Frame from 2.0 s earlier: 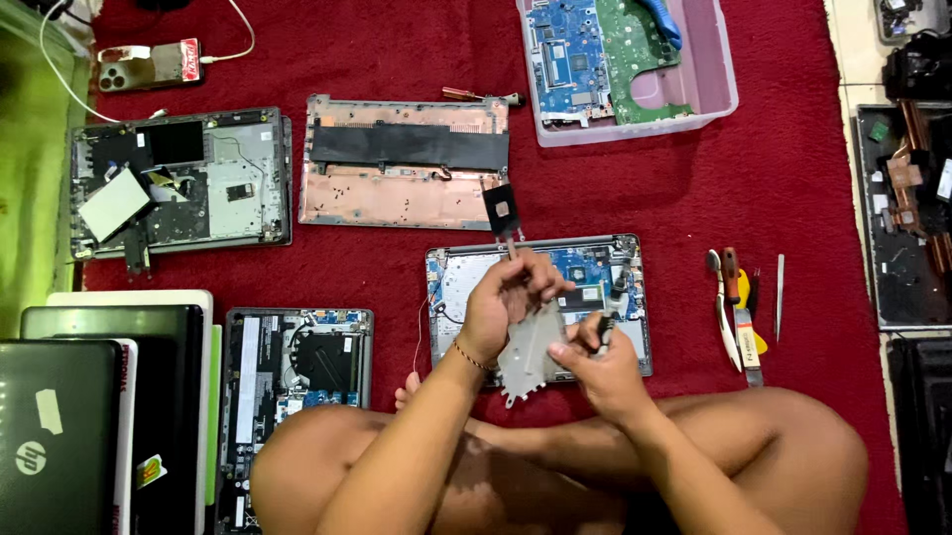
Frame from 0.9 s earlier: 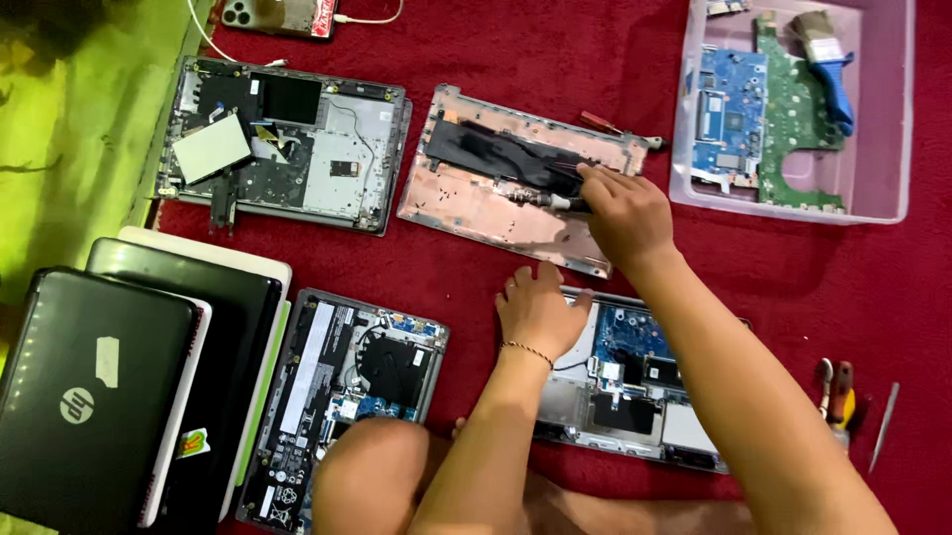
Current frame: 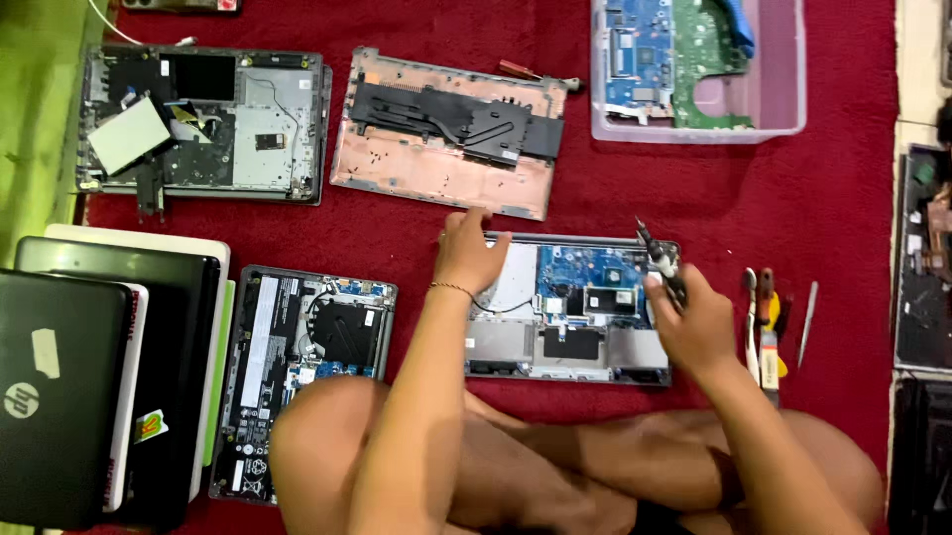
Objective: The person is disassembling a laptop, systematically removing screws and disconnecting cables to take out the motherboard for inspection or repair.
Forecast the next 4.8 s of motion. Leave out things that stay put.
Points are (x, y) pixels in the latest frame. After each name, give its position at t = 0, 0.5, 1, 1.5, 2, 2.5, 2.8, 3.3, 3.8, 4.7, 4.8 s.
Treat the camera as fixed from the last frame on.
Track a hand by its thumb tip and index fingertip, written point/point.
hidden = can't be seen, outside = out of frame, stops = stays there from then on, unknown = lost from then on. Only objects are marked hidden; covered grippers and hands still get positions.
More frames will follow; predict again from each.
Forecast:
black and silver screwdriver: (662, 263) (659, 322) (606, 320) (538, 284) (529, 276) (528, 274) (527, 269) (531, 269) (538, 268) (566, 279) (589, 278)
thin black laptop cable: (506, 309) (506, 309) (525, 300) (522, 297) hidden hidden hidden (520, 295) (522, 295) (520, 282) (517, 283)
left hand: (508, 236)/(491, 220) (518, 331)/(512, 288) (519, 315)/(519, 299) (519, 305)/(512, 296) (514, 304)/(510, 298) stops
right hand: (646, 279)/(672, 292) (652, 330)/(663, 315) (595, 336)/(613, 331) (534, 305)/(551, 304) (530, 303)/(545, 295) (532, 303)/(546, 295) (530, 300)/(545, 294) (526, 302)/(546, 292) (533, 299)/(552, 299) (550, 308)/(567, 307) (569, 305)/(583, 303)

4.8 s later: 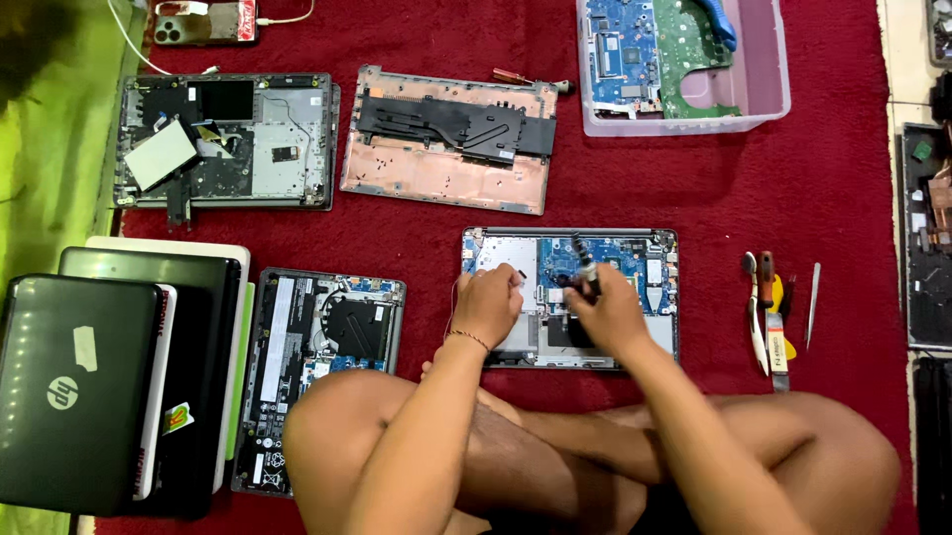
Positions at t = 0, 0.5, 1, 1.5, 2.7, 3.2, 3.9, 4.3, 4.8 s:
black and silver screwdriver: (588, 269) (681, 320) (656, 302) (647, 295) (686, 280) (717, 267) (713, 267) (683, 276) (710, 292)
thin black laptop cable: (519, 278) (521, 297) (511, 305) (516, 305) (514, 278) (502, 269) (515, 279) (521, 287) hidden
left hand: (514, 293)/(513, 287) (511, 308)/(513, 303) (479, 293)/(489, 281) (496, 309)/(495, 310) (501, 295)/(499, 295) (493, 281)/(494, 261) (503, 300)/(506, 284) (514, 301)/(508, 290) (536, 321)/(548, 283)
right hand: (569, 296)/(583, 293) (671, 340)/(683, 327) (648, 315)/(658, 298) (645, 310)/(657, 300) (678, 294)/(689, 287) (711, 283)/(720, 277) (701, 287)/(704, 283) (687, 290)/(690, 268) (718, 297)/(724, 284)

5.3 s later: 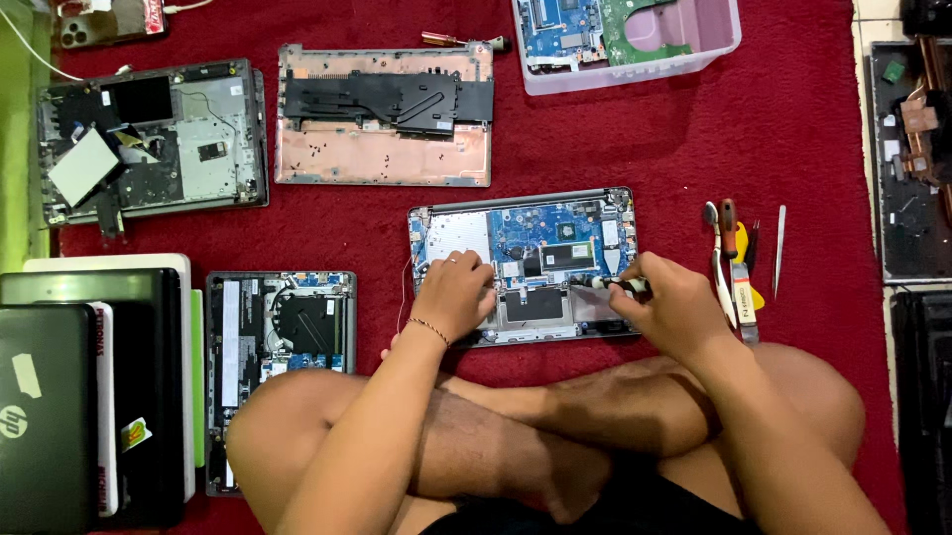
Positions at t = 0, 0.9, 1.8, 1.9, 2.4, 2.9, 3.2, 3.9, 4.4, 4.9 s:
black and silver screwdriver: (619, 284) (683, 260) (673, 271) (673, 271) (650, 275) stops
right hand: (621, 291)/(628, 280) (683, 262)/(700, 254) (668, 275)/(683, 266) (667, 277)/(681, 267) (647, 279)/(667, 277) (649, 281)/(648, 278) (648, 286)/(648, 268) (656, 280)/(646, 241) (658, 280)/(653, 254) (657, 280)/(657, 256)

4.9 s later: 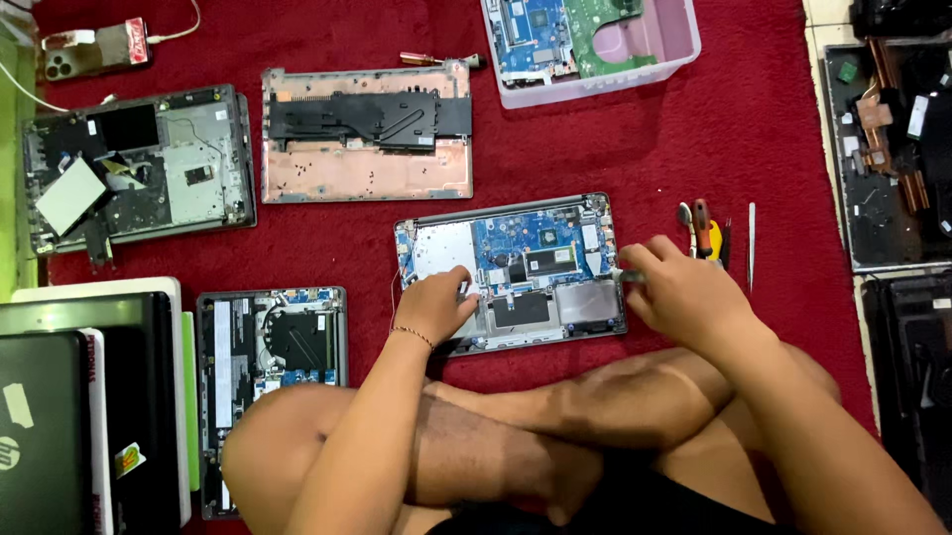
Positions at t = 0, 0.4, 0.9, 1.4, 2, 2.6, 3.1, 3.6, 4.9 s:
black and silver screwdriver: (629, 276) (627, 277) (653, 281) (623, 305) (653, 230) (603, 223) (604, 216) (604, 218) (563, 278)
small SSD on silver bracket: (592, 250) (592, 250) (592, 250) (592, 250) (592, 250) (590, 240) (592, 237) (594, 236) (519, 287)
left hand: (472, 296)/(467, 285) (483, 297)/(469, 283) (499, 293)/(499, 267) (528, 306)/(536, 291) (502, 289)/(501, 291) (487, 283)/(487, 285) (487, 281)/(488, 284) (490, 283)/(488, 286) (512, 288)/(514, 278)
right hand: (635, 280)/(634, 258) (634, 287)/(631, 259) (668, 295)/(671, 285) (644, 306)/(641, 290) (631, 255)/(627, 246) (582, 253)/(606, 245) (586, 248)/(608, 240) (590, 245)/(613, 238) (509, 298)/(532, 263)

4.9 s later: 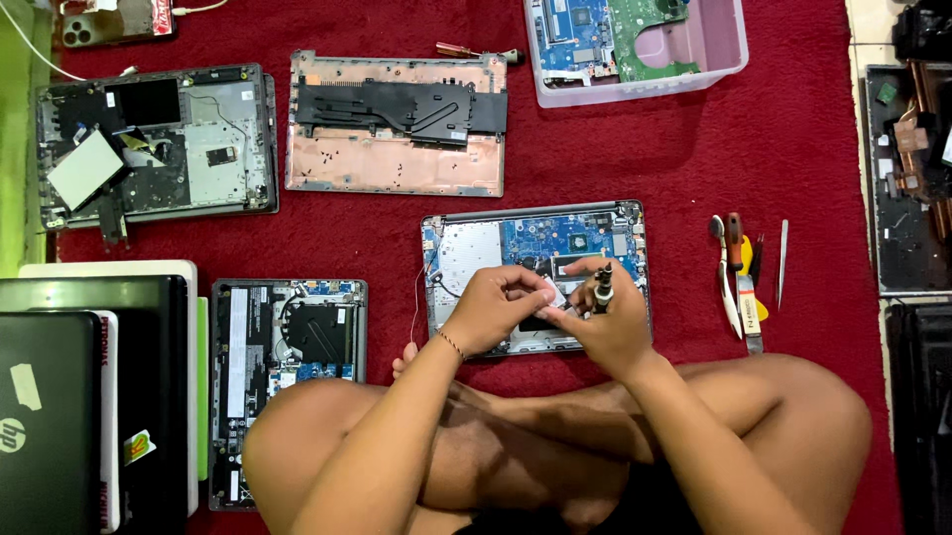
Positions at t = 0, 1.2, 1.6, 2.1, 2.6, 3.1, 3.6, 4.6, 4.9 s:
black and silver screwdriver: (602, 290) (500, 147) (382, 115) (426, 119) (462, 198) (444, 165) (675, 267) (699, 220) (620, 226)
small SSD on silver bracket: (555, 296) (472, 179) (381, 146) stops
left hand: (547, 296)/(549, 287) (480, 230)/(479, 233) (499, 258)/(498, 258) (457, 228)/(465, 242) (437, 208)/(449, 211) (453, 224)/(453, 217) (505, 283)/(502, 254) stops
right hand: (543, 307)/(571, 273) (479, 179)/(503, 173) (391, 136)/(395, 133) (404, 144)/(427, 151) (432, 207)/(439, 201) (448, 188)/(458, 176) (675, 276)/(669, 255) (698, 231)/(702, 217) (628, 242)/(628, 221)

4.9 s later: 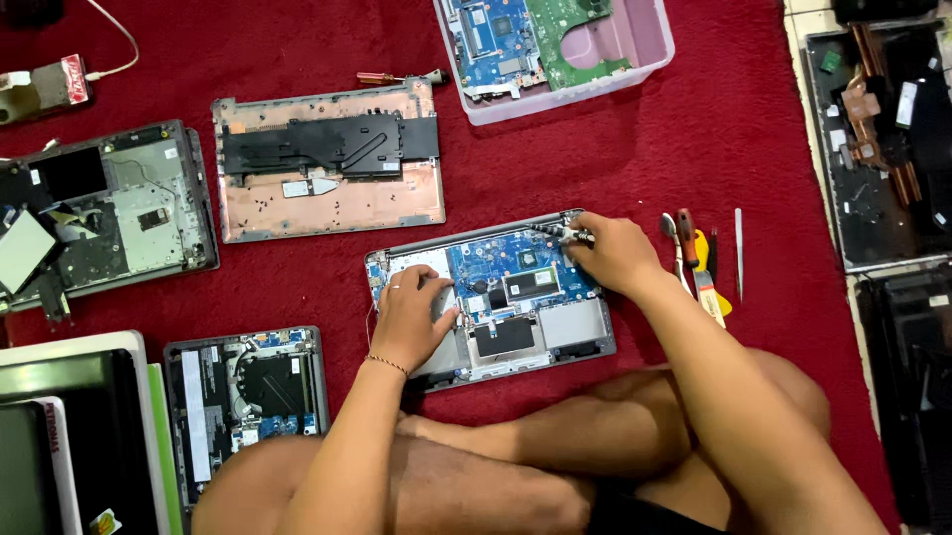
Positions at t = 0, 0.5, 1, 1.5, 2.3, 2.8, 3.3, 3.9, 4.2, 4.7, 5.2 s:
black and silver screwdriver: (568, 235) (563, 232) (570, 225) (568, 217) (580, 207) (637, 175) (584, 201) (636, 158) (647, 203) (639, 205) (626, 205)
left hand: (453, 311)/(449, 286) (454, 314)/(448, 285) (452, 315)/(448, 286) (452, 315)/(448, 287) (451, 313)/(449, 287) (451, 312)/(449, 287) (451, 312)/(449, 286) (453, 310)/(450, 285) (452, 310)/(447, 277) (536, 270)/(532, 232) (562, 219)/(561, 212)
right hand: (577, 250)/(576, 228) (573, 245)/(573, 230) (574, 241)/(575, 221) (572, 232)/(572, 223) (576, 231)/(579, 225) (611, 198)/(620, 193) (574, 219)/(581, 217) (639, 197)/(647, 176) (657, 217)/(665, 192) (640, 201)/(659, 193) (630, 204)/(643, 196)

